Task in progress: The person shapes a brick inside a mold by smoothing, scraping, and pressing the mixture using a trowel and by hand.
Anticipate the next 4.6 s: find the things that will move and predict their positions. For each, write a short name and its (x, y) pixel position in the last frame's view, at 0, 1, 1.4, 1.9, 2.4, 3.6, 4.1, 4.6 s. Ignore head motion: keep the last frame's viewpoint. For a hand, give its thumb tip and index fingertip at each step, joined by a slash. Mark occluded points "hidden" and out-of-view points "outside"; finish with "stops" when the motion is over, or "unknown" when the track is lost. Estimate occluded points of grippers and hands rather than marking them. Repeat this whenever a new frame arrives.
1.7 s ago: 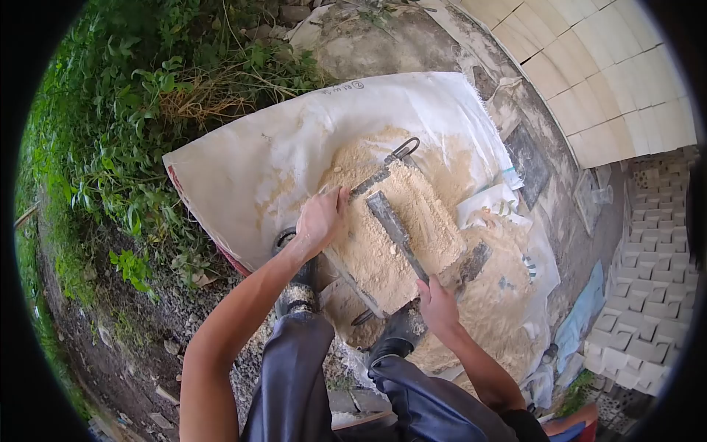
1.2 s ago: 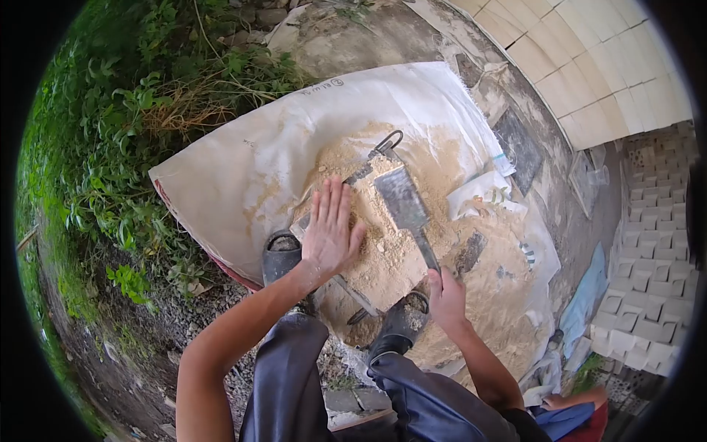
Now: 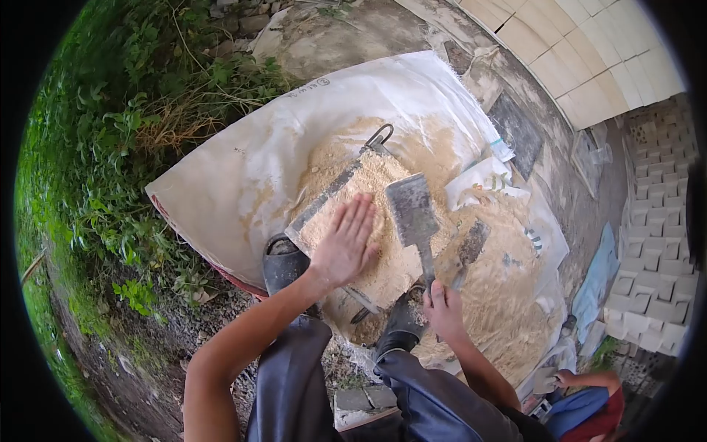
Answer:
flat metal tamping paddle with long handle: (420, 234) (391, 257) (408, 252) (411, 249) (406, 260) (399, 270) (411, 268) (469, 251)
left hand: (377, 243)/(371, 205) (342, 206)/(332, 175) (354, 236)/(334, 195) (359, 241)/(333, 198) (355, 235)/(339, 200) (335, 237)/(331, 202) (357, 253)/(323, 212) (425, 240)/(398, 201)
right hand: (436, 279)/(428, 306) (414, 287)/(418, 309) (425, 289)/(422, 307) (430, 286)/(425, 309) (425, 291)/(430, 310) (425, 298)/(435, 316) (437, 293)/(444, 314) (473, 283)/(459, 310)

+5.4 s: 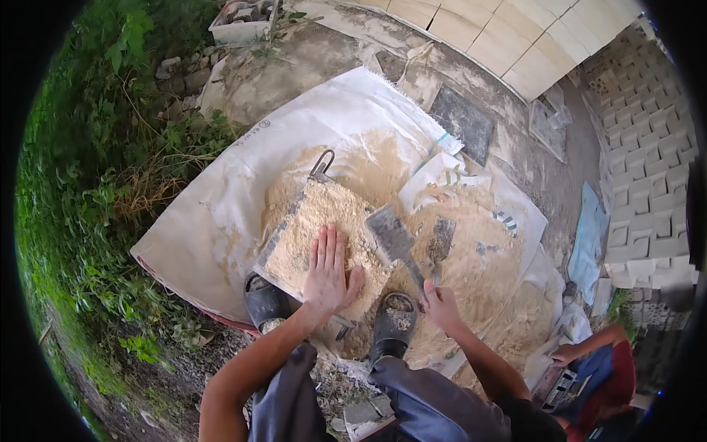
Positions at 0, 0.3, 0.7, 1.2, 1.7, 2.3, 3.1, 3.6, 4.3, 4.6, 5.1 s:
flat metal tamping paddle with long handle: (403, 252) (394, 254) (412, 240) (403, 248) (385, 265) (434, 227) (428, 212) stops
left hand: (359, 269)/(335, 233) (350, 264)/(324, 231) (349, 266)/(321, 233) (345, 265)/(322, 232) (332, 260)/(318, 230) (328, 180)/(321, 179) (358, 183)/(367, 170) (272, 287)/(271, 285) (279, 307)/(279, 303) (275, 301)/(267, 292) (267, 300)/(256, 273)
right hand: (426, 280)/(428, 309) (420, 269)/(432, 292) (429, 257)/(440, 281) (422, 263)/(435, 284) (411, 278)/(427, 297) (446, 254)/(447, 279) (409, 234)/(413, 234) (434, 417)/(441, 415) outside outside (346, 441)/(353, 438)

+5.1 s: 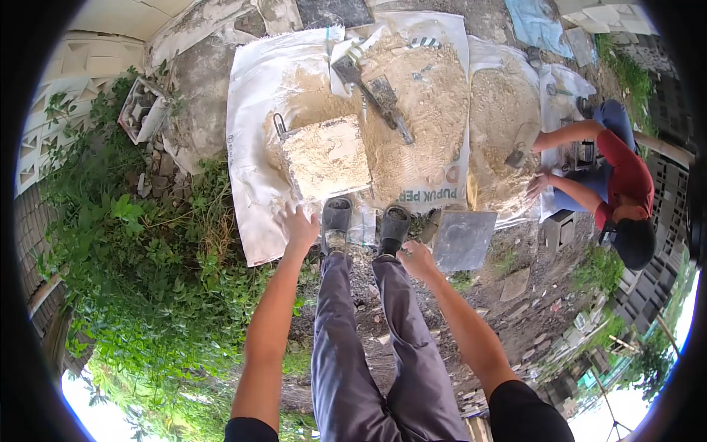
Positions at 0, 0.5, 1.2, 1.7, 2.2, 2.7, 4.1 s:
small steel trowel: (389, 102) (389, 102) (389, 102) (389, 102) (389, 102) (389, 102) (339, 100)
large white woven sack: (283, 130) (283, 130) (283, 130) (283, 130) (291, 121) (288, 146) (288, 146)
left hand: (312, 214)/(299, 208) (323, 216)/(324, 217) (338, 209)/(337, 209) (251, 163)/(223, 165) (270, 173)/(265, 181) (280, 122)/(272, 116) unknown
right hand: (401, 252)/(407, 249) (379, 221)/(380, 220) (382, 201)/(380, 202) (399, 165)/(400, 163) (362, 119)/(365, 117) (362, 93)/(366, 85) (359, 100)/(353, 96)

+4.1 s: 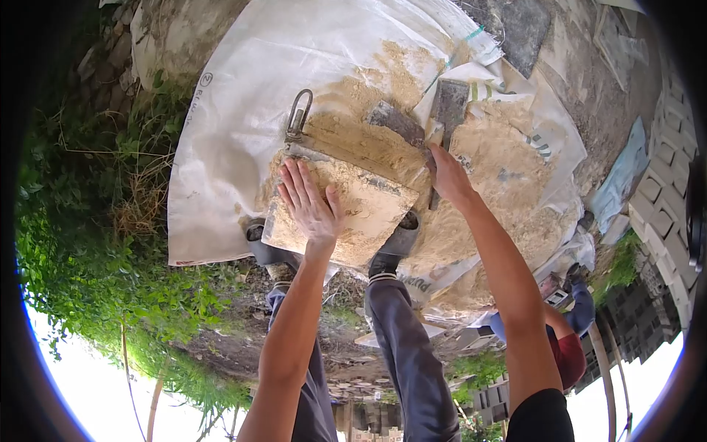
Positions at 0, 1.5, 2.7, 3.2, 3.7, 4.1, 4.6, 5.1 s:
small steel trowel: (407, 130) (387, 212) (396, 148) (367, 116) (381, 129) (366, 117) (415, 161) (443, 264)
right hand: (432, 161)/(430, 145) (399, 253)/(408, 235) (433, 173)/(424, 157) (401, 145)/(394, 127) (410, 157)/(405, 135) (405, 142)/(392, 123) (438, 206)/(441, 180) (420, 285)/(428, 276)

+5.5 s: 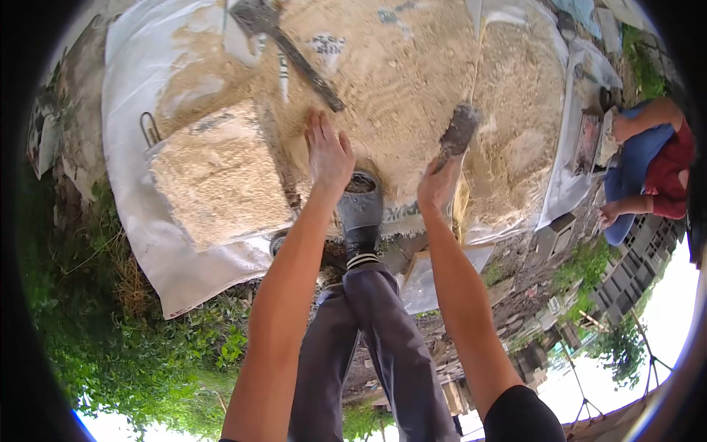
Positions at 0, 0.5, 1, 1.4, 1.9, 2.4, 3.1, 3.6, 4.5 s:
flat metal tamping paddle with long handle: (278, 39) (278, 39) (278, 39) (278, 39) (278, 39) (278, 39) (278, 39) (280, 23) (182, 139)
small steel trowel: (455, 138) (402, 165) (261, 182) (457, 93) (374, 125) (267, 181) (400, 57) stops
left hand: (342, 132)/(321, 111) (388, 133)/(374, 113) (198, 222)/(188, 197) (345, 139)/(311, 122) (383, 127)/(356, 115) (202, 227)/(184, 207) (211, 174)/(188, 157) (167, 164)/(147, 154) (142, 222)/(131, 217)
right hand: (435, 158)/(448, 158) (393, 173)/(402, 170) (278, 241)/(281, 215) (435, 121)/(448, 121) (381, 172)/(391, 165) (276, 240)/(277, 221) (324, 76)/(335, 51) (295, 51)/(309, 53) (163, 142)/(197, 121)

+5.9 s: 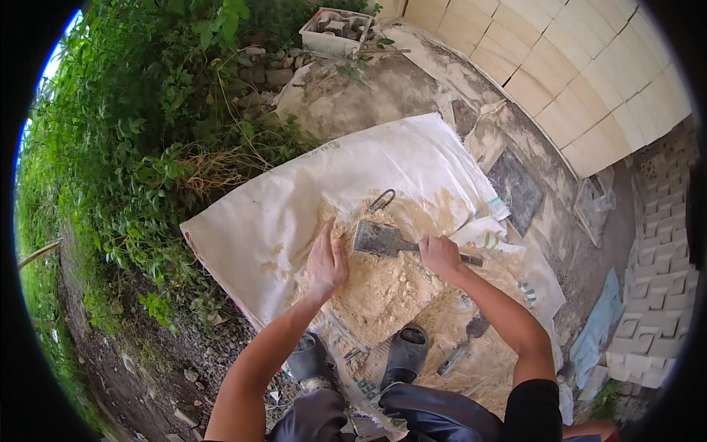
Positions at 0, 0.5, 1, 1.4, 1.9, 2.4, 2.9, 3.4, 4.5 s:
flat metal tamping paddle with long handle: (402, 244) (405, 245) (406, 239) (408, 244) (415, 237) (417, 239) (410, 249) (408, 255) (423, 275)
left hand: (338, 238)/(329, 217) (344, 244)/(336, 219) (344, 243)/(332, 219) (340, 244)/(330, 219) (339, 245)/(330, 220) (339, 244)/(331, 220) (340, 244)/(333, 221) (336, 243)/(330, 220) (344, 237)/(341, 245)
right hand: (421, 237)/(432, 253) (427, 237)/(434, 254) (432, 232)/(439, 249) (432, 239)/(439, 252) (439, 233)/(445, 252) (431, 238)/(436, 255) (428, 241)/(434, 253) (426, 250)/(436, 259) (445, 275)/(451, 293)

